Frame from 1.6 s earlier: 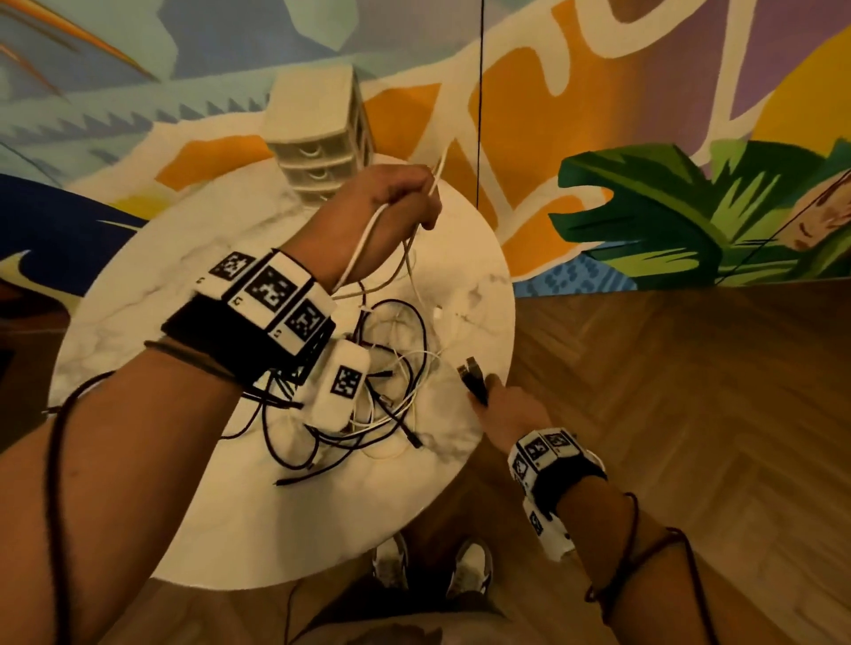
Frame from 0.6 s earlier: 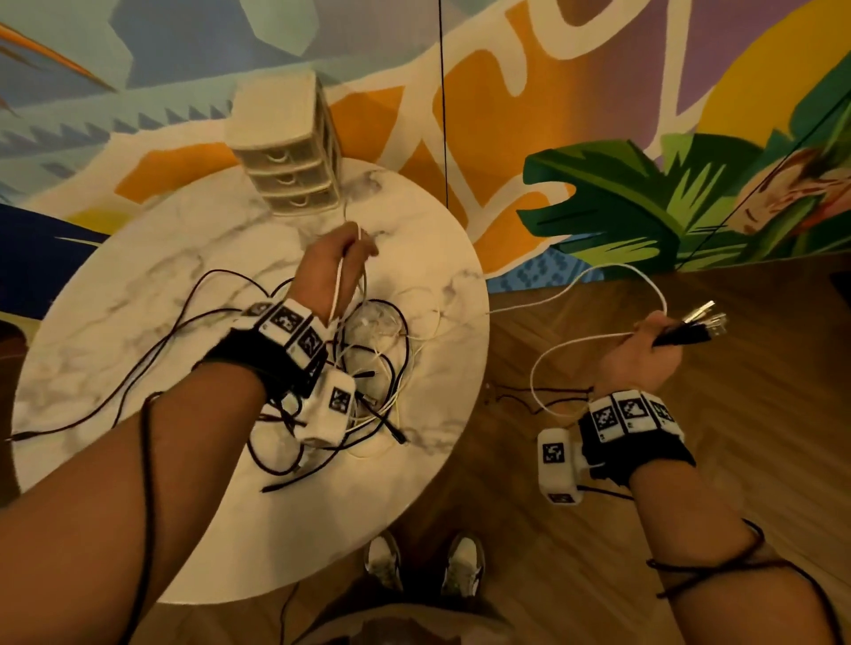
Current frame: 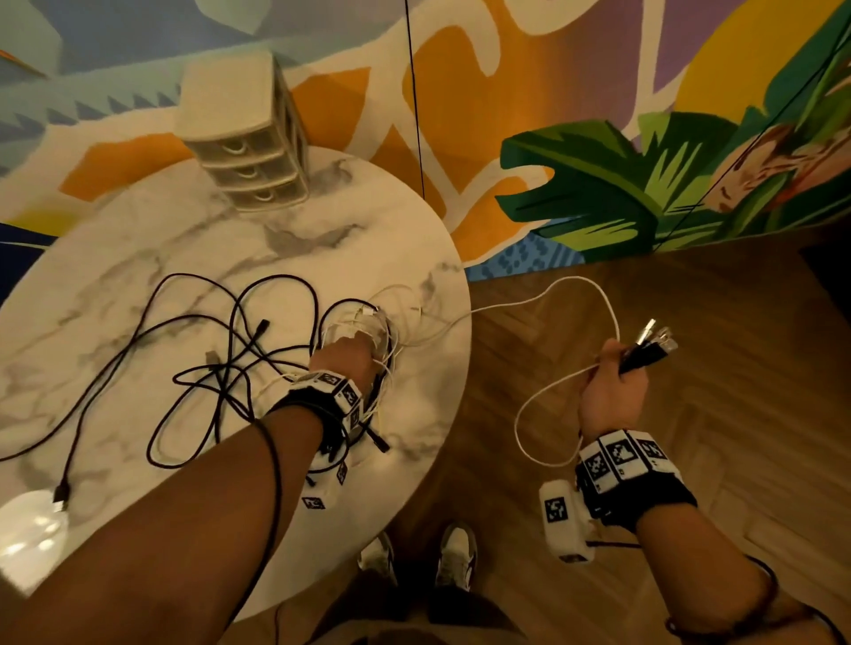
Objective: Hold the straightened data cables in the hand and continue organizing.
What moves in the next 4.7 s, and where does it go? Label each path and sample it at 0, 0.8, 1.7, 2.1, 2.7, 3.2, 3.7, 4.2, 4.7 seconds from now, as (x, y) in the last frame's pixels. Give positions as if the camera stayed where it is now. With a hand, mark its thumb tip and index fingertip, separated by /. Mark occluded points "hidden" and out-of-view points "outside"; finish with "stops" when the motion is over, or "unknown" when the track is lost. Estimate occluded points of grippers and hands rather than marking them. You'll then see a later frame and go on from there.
bundle of data cables: (638, 356) (694, 373) outside (796, 535) (780, 491) (838, 506) outside (801, 464) (644, 514)
white data cable: (519, 302) (574, 291) (691, 373) (656, 495) (726, 439) (664, 441) (618, 528) (613, 547) (558, 545)
left hand: (375, 369)/(364, 356) (430, 171)/(430, 194) (509, 325)/(504, 321) (619, 451)/(649, 407) (702, 456)/(721, 407) (668, 371)/(694, 340) (576, 456)/(594, 441) outside (759, 450)/(747, 445)
right hand: (616, 337)/(597, 353) (678, 347)/(650, 359) outside/(820, 548) (763, 516)/(749, 542) (731, 473)/(727, 509) (779, 479)/(777, 517) outside/(847, 536) (717, 453)/(714, 471) (635, 446)/(636, 453)

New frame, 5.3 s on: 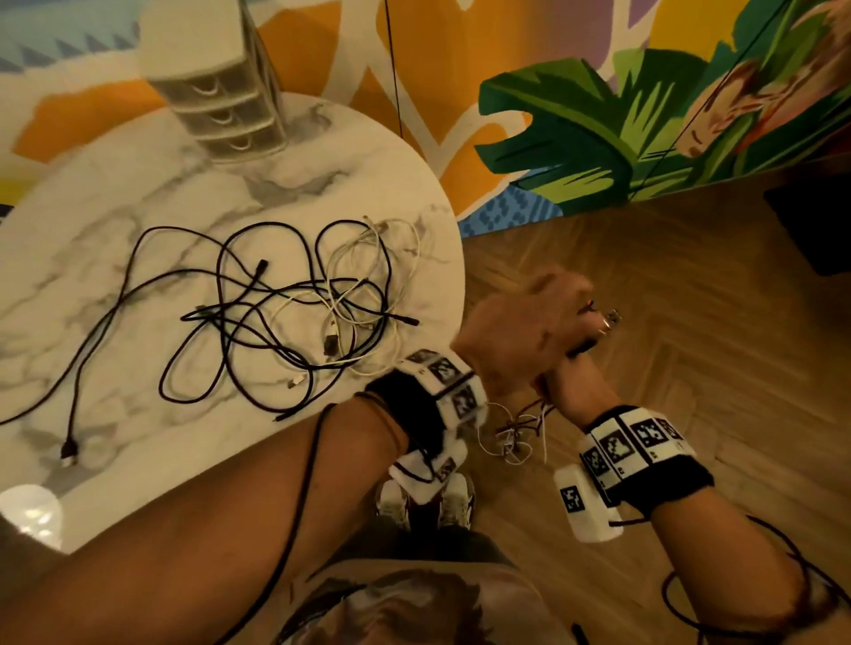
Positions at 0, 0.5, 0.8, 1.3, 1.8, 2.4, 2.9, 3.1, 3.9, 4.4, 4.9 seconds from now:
bundle of data cables: (588, 340) (524, 333) (437, 296) (397, 271) (532, 218) (354, 238) (382, 242) (469, 216) (363, 204) (390, 159) (484, 127)
white data cable: (512, 439) (488, 423) hidden hidden hidden hidden hidden hidden hidden hidden hidden
thick black data cable: (339, 306) (339, 283) (294, 282) (255, 284) (370, 295) (316, 338) (345, 263) (359, 258) (335, 222) (301, 234) (277, 143)
left hand: (590, 326)/(589, 310) (414, 327)/(410, 320) (396, 262)/(403, 250) (343, 255)/(360, 229) (286, 306)/(292, 313) (298, 223)/(295, 233) (320, 266)/(317, 278) (281, 308)/(285, 323) (291, 238)/(287, 239) (234, 278)/(238, 299) (173, 257)/(172, 261)
right hand: (522, 350)/(523, 367) (485, 327)/(452, 324) (396, 291)/(382, 302) (339, 259)/(342, 286) (472, 190)/(472, 243) (297, 251)/(315, 299) (345, 258)/(354, 284) (423, 221)/(424, 251) (310, 218)/(310, 251) (338, 156)/(316, 187) (439, 101)/(396, 140)

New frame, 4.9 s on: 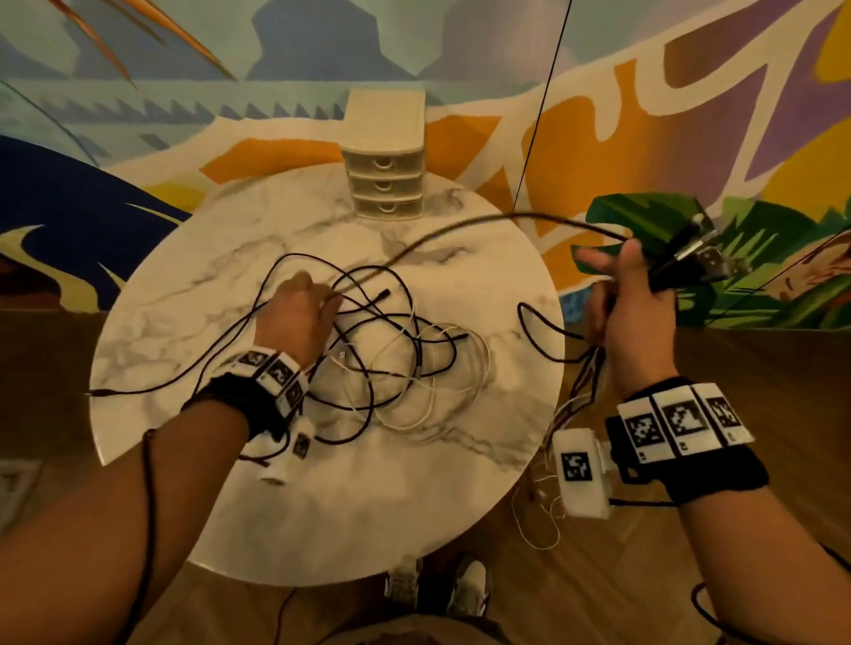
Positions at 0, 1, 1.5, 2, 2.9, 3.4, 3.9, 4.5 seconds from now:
bundle of data cables: (668, 271) (613, 269) (521, 306) (651, 273) (556, 301) (509, 333) (651, 277) (574, 317)
thick black data cable: (452, 229) (446, 293) (456, 342) (472, 301) (430, 312) (439, 351) (473, 314) (480, 351)
left hand: (339, 298)/(332, 299) (354, 338)/(351, 346) (448, 355)/(451, 357) (381, 322)/(380, 332) (370, 318)/(377, 322) (421, 357)/(420, 366) (393, 347)/(393, 353) (473, 370)/(464, 349)
right hand: (632, 243)/(576, 259) (567, 246)/(530, 261) (479, 301)/(454, 322) (615, 243)/(563, 265) (513, 285)/(475, 305) (472, 318)/(438, 337) (602, 255)/(549, 277) (524, 305)/(500, 326)

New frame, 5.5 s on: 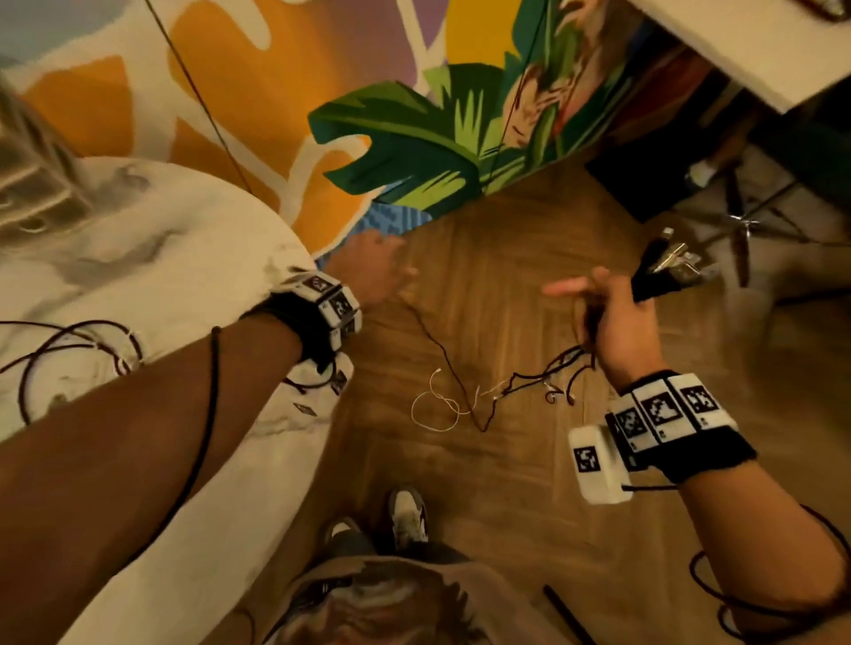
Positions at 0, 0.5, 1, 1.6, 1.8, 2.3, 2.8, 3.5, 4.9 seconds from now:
bundle of data cables: (652, 282) (541, 245) (427, 252) (462, 223) (483, 188) (438, 197) (428, 147) (466, 242) (415, 290)
left hand: (415, 271)/(398, 249) (568, 253)/(563, 270) (449, 96)/(423, 135) (490, 216)/(459, 254) (506, 181)/(486, 206) (435, 89)/(409, 100) (402, 2)/(401, 27) (449, 228)/(440, 243) (438, 271)/(429, 268)
right hand: (602, 265)/(552, 295) (506, 274)/(512, 267) (475, 350)/(483, 366) (452, 258)/(467, 268) (450, 241)/(466, 256) (465, 342)/(476, 364) (480, 303)/(475, 306) (466, 271)/(469, 295) (378, 317)/(369, 305)

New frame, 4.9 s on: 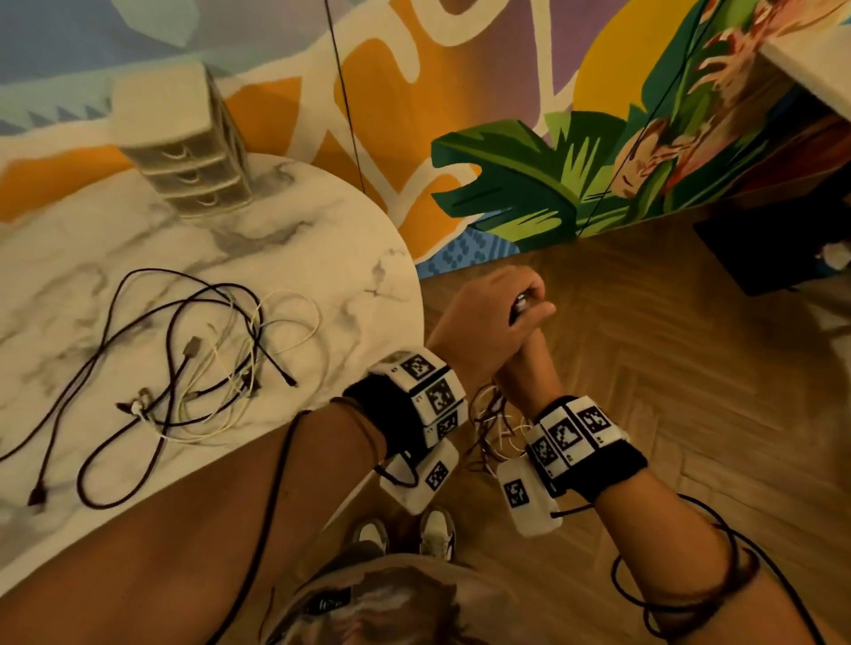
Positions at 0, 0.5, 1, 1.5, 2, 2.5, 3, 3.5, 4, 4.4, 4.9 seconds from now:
bundle of data cables: (519, 311) (459, 420) (438, 331) (345, 336) (415, 320) (331, 274) (349, 261) (353, 240) (310, 244) (279, 305) (308, 313)
thin black data cable: (153, 271) (153, 271) (153, 271) (169, 295) (291, 271) (319, 319) (295, 278) (297, 304) (265, 211) (316, 232) (337, 257)
left hand: (548, 298)/(539, 293) (519, 305)/(506, 317) (358, 308)/(356, 302) (301, 343)/(307, 340) (208, 269)/(211, 271) (264, 327)/(266, 329) (204, 289)/(215, 291) (185, 358)/(193, 348) (217, 299)/(218, 320) (255, 311)/(249, 320) (222, 299)/(237, 292)
right hand: (475, 330)/(470, 317) (441, 354)/(469, 329) (401, 331)/(395, 377) (315, 342)/(312, 378) (392, 314)/(377, 327) (304, 272)/(310, 297) (310, 246)/(297, 262) (319, 248)/(335, 263) (276, 227)/(269, 247) (255, 312)/(248, 336) (285, 318)/(278, 345)

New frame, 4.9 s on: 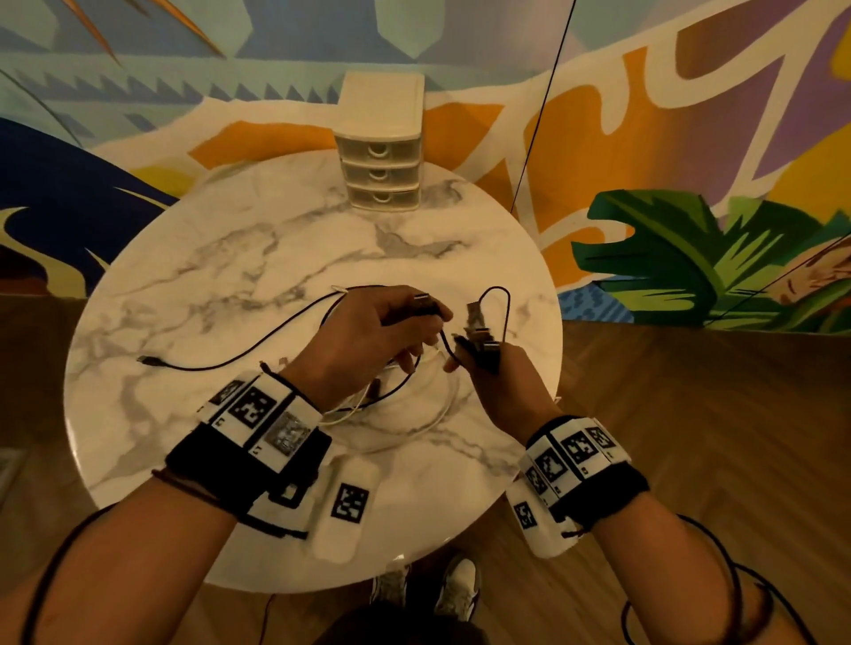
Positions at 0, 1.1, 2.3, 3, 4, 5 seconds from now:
bundle of data cables: (484, 351) (716, 319) outside (678, 395) (681, 396) (635, 361)
thin black data cable: (495, 290) (536, 404) hidden hidden hidden hidden
left hand: (432, 321)/(448, 319) (475, 383)/(473, 385) outside outside outside/(836, 349) outside/(813, 303)
right hand: (458, 347)/(446, 373) (636, 290)/(655, 356) outside/(829, 381) (602, 438)/(624, 463) (662, 475)/(648, 488) (611, 491)/(625, 487)

